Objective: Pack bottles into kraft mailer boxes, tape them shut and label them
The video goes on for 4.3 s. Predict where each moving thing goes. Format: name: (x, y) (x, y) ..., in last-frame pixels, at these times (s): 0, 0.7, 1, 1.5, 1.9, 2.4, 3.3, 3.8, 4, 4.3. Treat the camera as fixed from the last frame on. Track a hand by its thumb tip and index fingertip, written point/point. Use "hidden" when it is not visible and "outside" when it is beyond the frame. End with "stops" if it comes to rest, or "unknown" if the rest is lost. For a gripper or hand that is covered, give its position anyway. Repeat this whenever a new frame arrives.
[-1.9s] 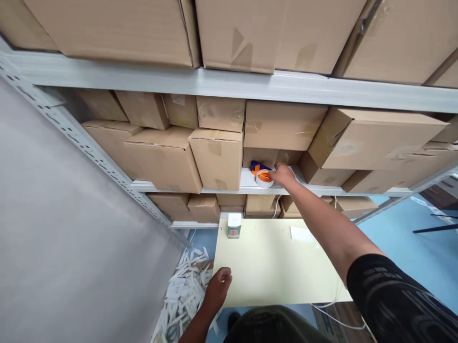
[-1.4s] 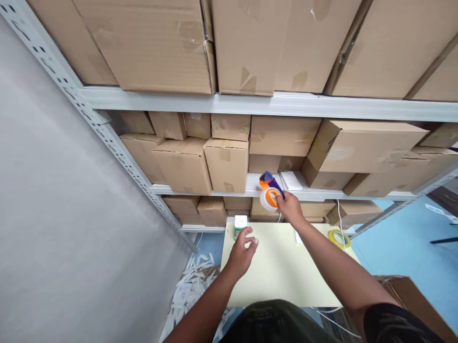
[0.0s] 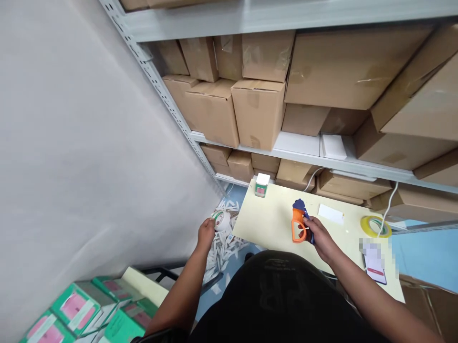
orange and blue tape dispenser: (300, 222) (314, 242) (343, 250) (383, 263) (402, 265) (418, 276) (371, 229) (344, 218) (340, 217) (341, 213)
yellow tape roll: (376, 227) (376, 227) (376, 227) (376, 227) (376, 227) (370, 218) (328, 203) (299, 206) (301, 202) (304, 201)
left hand: (214, 218)/(217, 222) (247, 207)/(247, 205) (301, 224)/(302, 224) (341, 226)/(340, 227) (361, 218)/(358, 218) (368, 217)/(363, 212) (338, 209)/(332, 206) (301, 198)/(295, 193) (299, 202)/(294, 199) (309, 212)/(303, 200)
right hand: (303, 218)/(303, 221) (321, 237)/(321, 241) (359, 248)/(355, 250) (409, 262)/(399, 260) (437, 266)/(420, 262) (450, 276)/(433, 271) (392, 229)/(389, 226) (363, 221)/(361, 215) (358, 219)/(356, 214) (352, 216)/(357, 211)

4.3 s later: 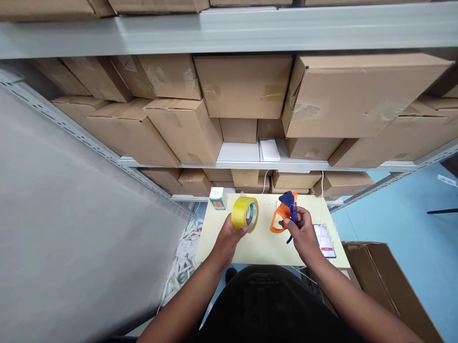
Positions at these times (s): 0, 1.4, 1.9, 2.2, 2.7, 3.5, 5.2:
orange and blue tape dispenser: (284, 212) (282, 211) (280, 212) (278, 217) (279, 224) (293, 227) (287, 261)
yellow tape roll: (245, 214) (263, 218) (259, 216) (261, 219) (265, 222) (277, 240) (270, 257)
left hand: (247, 226)/(245, 213) (268, 235)/(264, 235) (263, 231)/(259, 231) (267, 236)/(264, 232) (269, 241)/(267, 234) (260, 227)/(259, 228) (265, 239)/(259, 253)
right hand: (285, 218)/(292, 209) (276, 223)/(288, 209) (273, 224)/(286, 212) (269, 232)/(283, 217) (288, 231)/(282, 223) (300, 236)/(285, 229) (299, 285)/(280, 253)

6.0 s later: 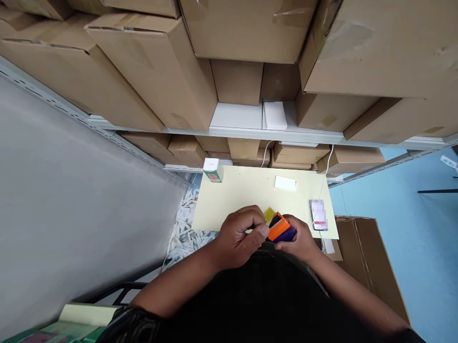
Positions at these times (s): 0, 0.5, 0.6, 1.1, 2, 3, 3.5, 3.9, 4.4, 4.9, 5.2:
orange and blue tape dispenser: (281, 229) (286, 218) (287, 215) (272, 214) (263, 198) (248, 211) (262, 194) (264, 196) (272, 195) hidden hidden
yellow tape roll: (270, 216) (283, 205) (285, 202) hidden hidden (258, 201) (270, 190) (271, 190) (277, 192) hidden hidden
strip of clear tape: hidden (267, 235) (262, 235) (241, 229) (217, 222) hidden hidden hidden hidden hidden hidden
left hand: (265, 229)/(261, 238) (268, 238)/(266, 244) (268, 235)/(270, 238) (268, 232)/(274, 239) (205, 224)/(210, 223) unknown
right hand: (272, 244)/(277, 225) (279, 228)/(289, 216) (280, 226)/(291, 215) (270, 224)/(280, 223) (256, 208)/(264, 204) (238, 221)/(248, 212) (264, 201)/(266, 197) (268, 201)/(269, 195) (256, 216)/(257, 206) (213, 256)/(217, 245) (197, 277)/(203, 266)

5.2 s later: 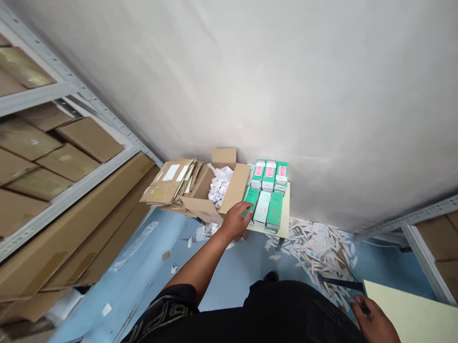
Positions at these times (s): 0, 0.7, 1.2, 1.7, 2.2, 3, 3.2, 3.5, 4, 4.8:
kraft mailer box with white labels: (167, 179) (167, 179) (158, 181) (142, 170) (204, 190) outside outside outside outside outside
left hand: (251, 212)/(255, 207) (189, 255)/(190, 247) (162, 210)/(161, 195) (133, 187)/(137, 182) (162, 194)/(175, 184) (442, 301)/(448, 290) outside (442, 323)/outside outside outside
right hand: (352, 300)/(353, 301) (299, 265)/(301, 267) (233, 226)/(240, 229) (231, 229)/(237, 232) (276, 223)/(282, 213) outside outside outside outside outside

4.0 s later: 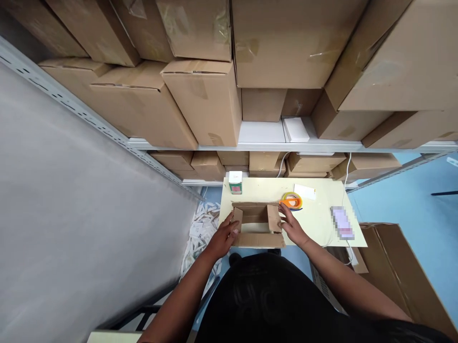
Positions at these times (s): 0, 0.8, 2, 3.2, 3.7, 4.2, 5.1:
orange and blue tape dispenser: (290, 202) (290, 202) (287, 203) (261, 227) (254, 226) (260, 227) (258, 227)
left hand: (236, 232)/(240, 223) (228, 224)/(233, 226) (240, 223)/(243, 221) (232, 219)/(244, 223) (235, 221)/(238, 227) (222, 227)/(226, 230) (254, 245)/(249, 216)
right hand: (279, 221)/(277, 205) (277, 229)/(276, 227) (289, 215)/(287, 209) (268, 237)/(266, 232) (251, 233)/(259, 227) (255, 232)/(265, 226) (254, 231)/(266, 224)

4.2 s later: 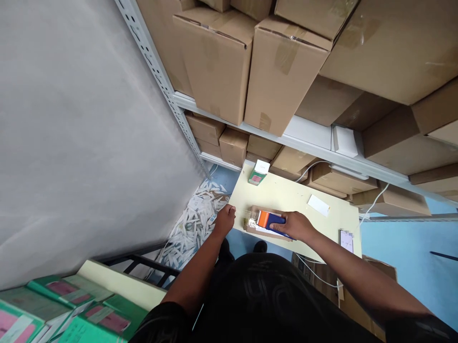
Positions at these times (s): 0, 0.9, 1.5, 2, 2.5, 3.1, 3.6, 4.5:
orange and blue tape dispenser: (270, 222) (269, 221) (316, 229) (305, 233) (310, 222) (312, 226) stops
yellow tape roll: hidden hidden hidden (320, 246) (320, 226) (320, 232) stops
kraft mailer box with white labels: (263, 223) (272, 224) (278, 220) (279, 221) (278, 221) (281, 216) (286, 216) (284, 234)
left hand: (235, 209)/(236, 213) (261, 236)/(263, 208) (259, 233)/(264, 208) (261, 233)/(264, 206) (260, 216)/(258, 210) (261, 220)/(259, 211) (261, 202)/(263, 205) (255, 230)/(257, 237)
right hand: (271, 225)/(279, 223) (269, 224)/(279, 221) (318, 230)/(330, 234) (302, 228)/(312, 235) (309, 227)/(311, 226) (296, 224)/(295, 228) (310, 216)/(297, 214) (302, 230)/(297, 228)

